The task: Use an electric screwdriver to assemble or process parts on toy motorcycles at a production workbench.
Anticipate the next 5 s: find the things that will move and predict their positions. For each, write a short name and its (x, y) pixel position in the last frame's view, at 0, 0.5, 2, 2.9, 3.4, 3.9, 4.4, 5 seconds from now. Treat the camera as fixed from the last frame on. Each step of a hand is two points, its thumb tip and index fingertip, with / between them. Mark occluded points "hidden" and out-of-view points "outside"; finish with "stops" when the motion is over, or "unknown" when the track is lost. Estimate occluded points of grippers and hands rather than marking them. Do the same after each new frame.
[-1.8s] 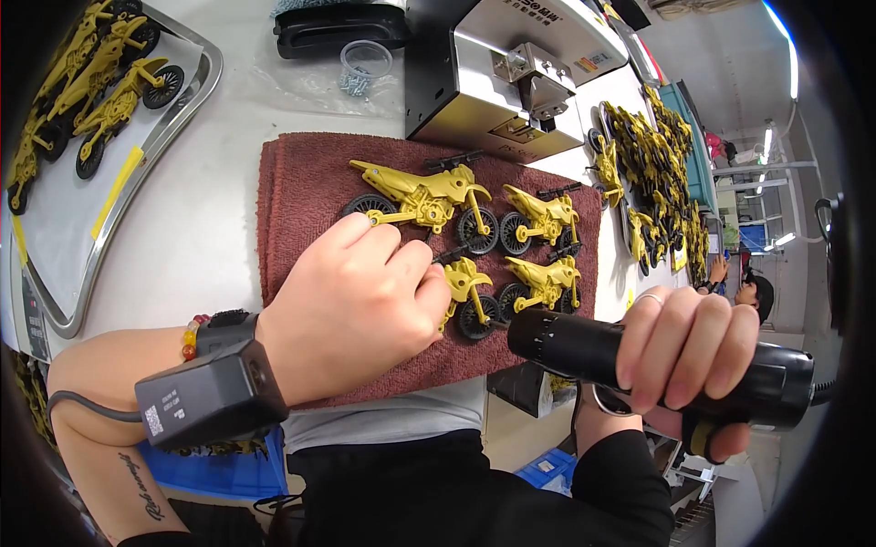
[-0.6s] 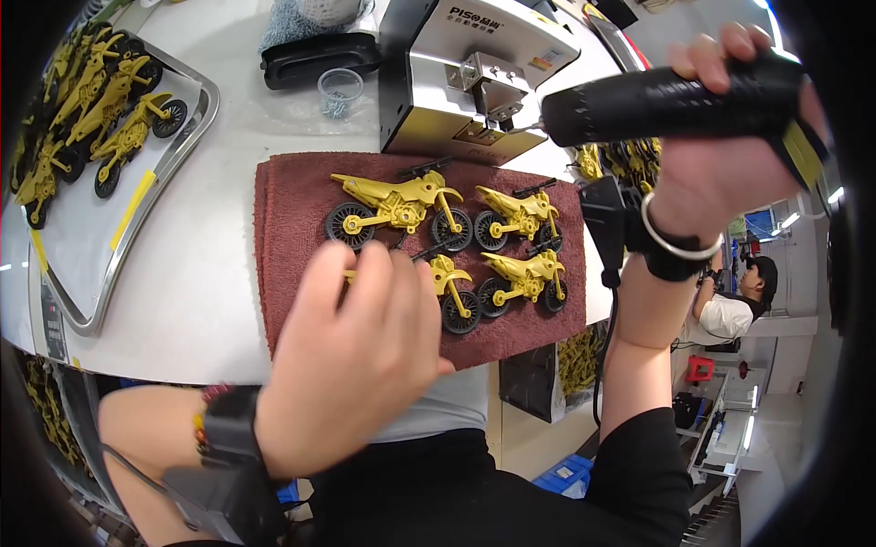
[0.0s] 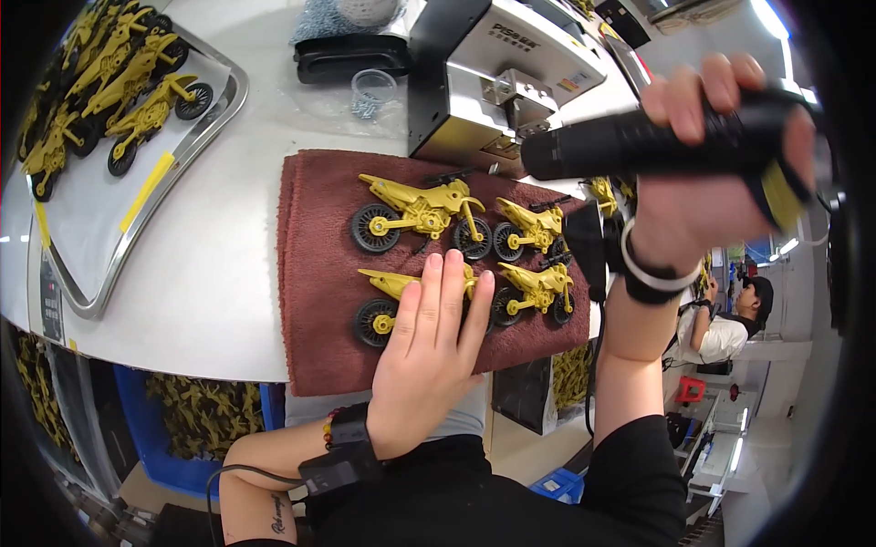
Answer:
black electric screwdriver: (667, 141) (582, 370) (657, 120) (567, 233) (687, 98) (705, 195) (689, 310) (680, 320)
left hand: (476, 365)/(483, 281) (477, 326)/(485, 273) (461, 325)/(481, 271) (474, 344)/(478, 304) (458, 322)/(478, 271) (464, 350)/(482, 274) (507, 310)/(527, 268) (504, 308)/(528, 273)
right hand: (811, 151)/(749, 78) (681, 517)/(687, 411) unknown

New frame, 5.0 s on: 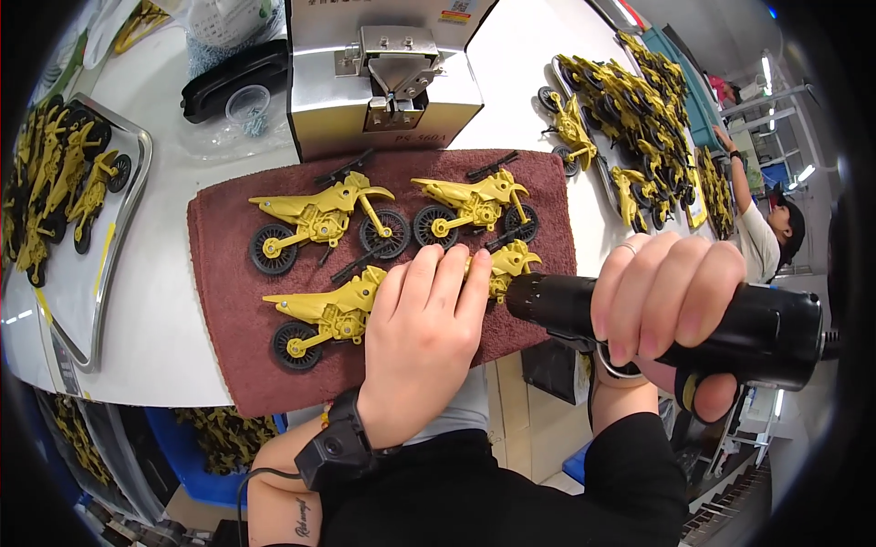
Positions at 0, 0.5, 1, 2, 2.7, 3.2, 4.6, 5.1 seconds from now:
black electric screwdriver: (671, 321) (664, 42) outside (685, 256) outside outside (709, 320) (689, 317)

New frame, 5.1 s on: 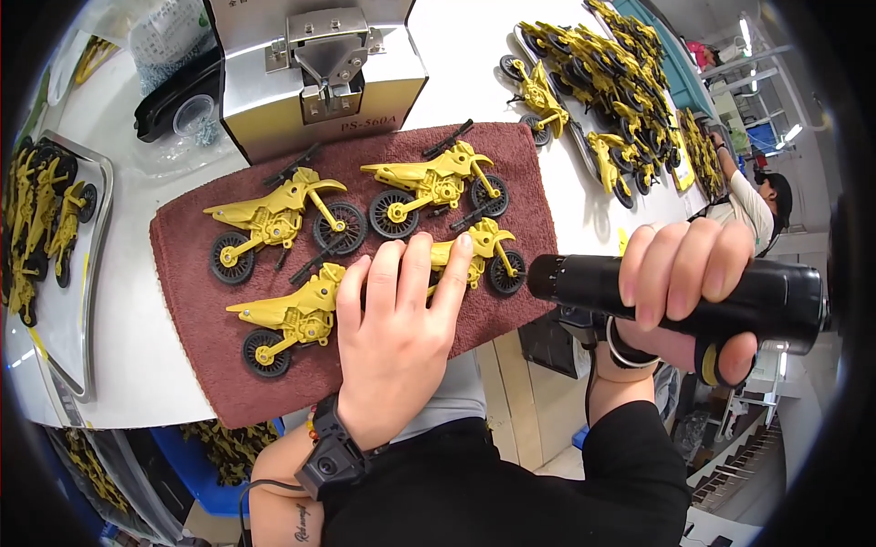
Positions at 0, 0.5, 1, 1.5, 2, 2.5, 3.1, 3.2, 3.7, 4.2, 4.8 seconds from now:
black electric screwdriver: (682, 294) (693, 299) (681, 309) (714, 253) (682, 71) outside (627, 315) (635, 353) (606, 348) (602, 336) (592, 282)
left hand: (427, 302)/(459, 245) (433, 301)/(463, 248) (443, 299)/(463, 247) (454, 305)/(470, 245) (502, 283)/(500, 225) (500, 282)/(502, 225) (504, 288)/(504, 230) (510, 287)/(505, 223) (514, 289)/(507, 224) (513, 286)/(504, 224) (523, 289)/(515, 224)
right hand: (744, 379)/(721, 282) (747, 397)/(751, 332) (740, 404)/(740, 253) (803, 293)/(786, 196) unknown

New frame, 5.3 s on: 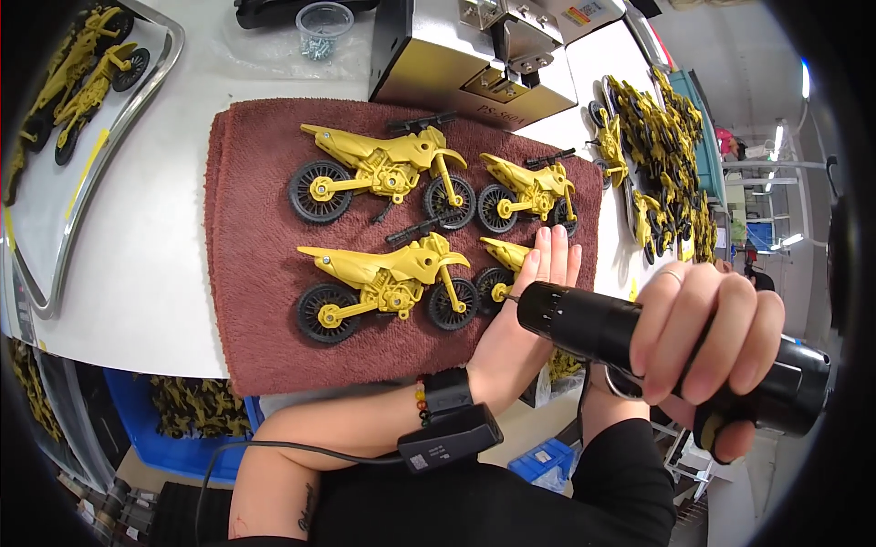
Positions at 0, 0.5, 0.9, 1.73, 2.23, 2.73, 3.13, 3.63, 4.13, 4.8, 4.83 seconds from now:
black electric screwdriver: (677, 349) (744, 109) (718, 45) (713, 265) (730, 249) (741, 57) (715, 37) (745, 233) (741, 223) (708, 217) (708, 216)
left hand: (555, 305)/(569, 249) (545, 301)/(566, 248) (542, 301)/(565, 248) (536, 313)/(545, 280) (534, 314)/(544, 273) (544, 302)/(568, 248) (539, 297)/(563, 244) (495, 425)/(548, 383) (451, 149)/(473, 143) outside outside

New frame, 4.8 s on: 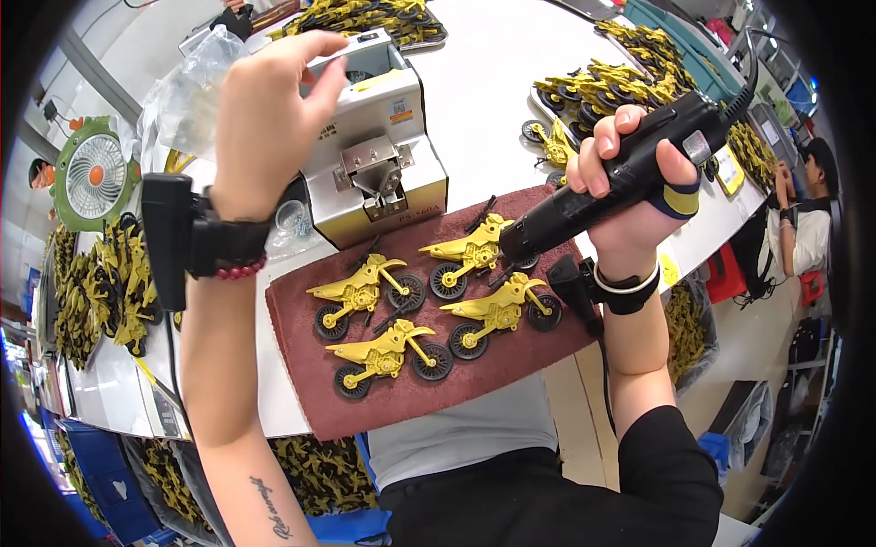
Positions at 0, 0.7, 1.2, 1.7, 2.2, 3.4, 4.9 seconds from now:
black electric screwdriver: (619, 176) (592, 89) (383, 91) (516, 130) (582, 192) (360, 123) (545, 156)
left hand: (339, 72)/(338, 56) (485, 282)/(470, 241) (480, 281)/(462, 260) (474, 278)/(463, 248) (479, 276)/(481, 234) (492, 273)/(467, 260) (486, 273)/(479, 237)
right hand: (676, 153)/(626, 121) outside outside/(312, 8) (636, 18)/(520, 13) (622, 188)/(566, 145) outside (574, 138)/(525, 112)

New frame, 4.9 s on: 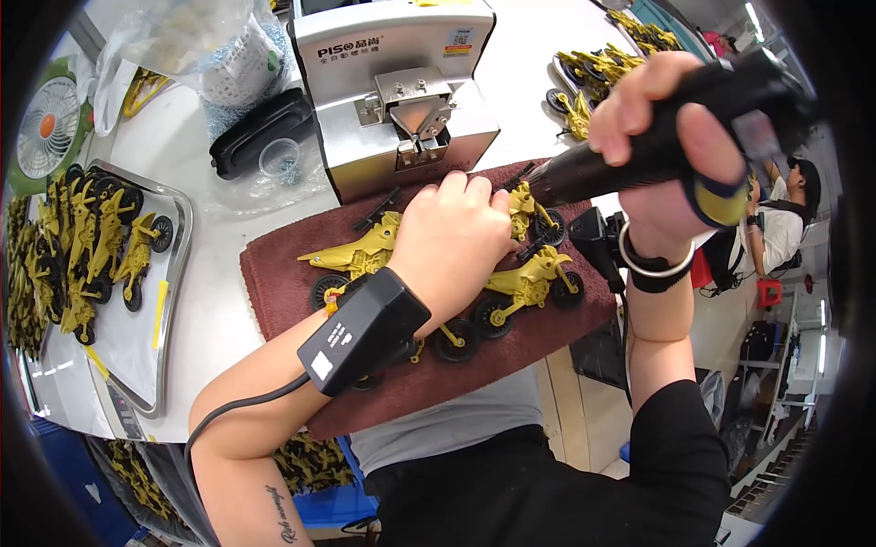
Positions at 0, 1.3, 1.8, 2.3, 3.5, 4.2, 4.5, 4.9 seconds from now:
black electric screwdriver: (664, 134) (724, 181) (702, 190) (690, 182) (714, 189) (733, 172) (633, 37) (554, 13)
left hand: (502, 241)/(498, 200) (505, 240)/(498, 200) (504, 241)/(497, 198) (501, 240)/(497, 197) (499, 240)/(496, 194) (566, 324)/(555, 228) (559, 329)/(552, 237) (565, 322)/(560, 232)

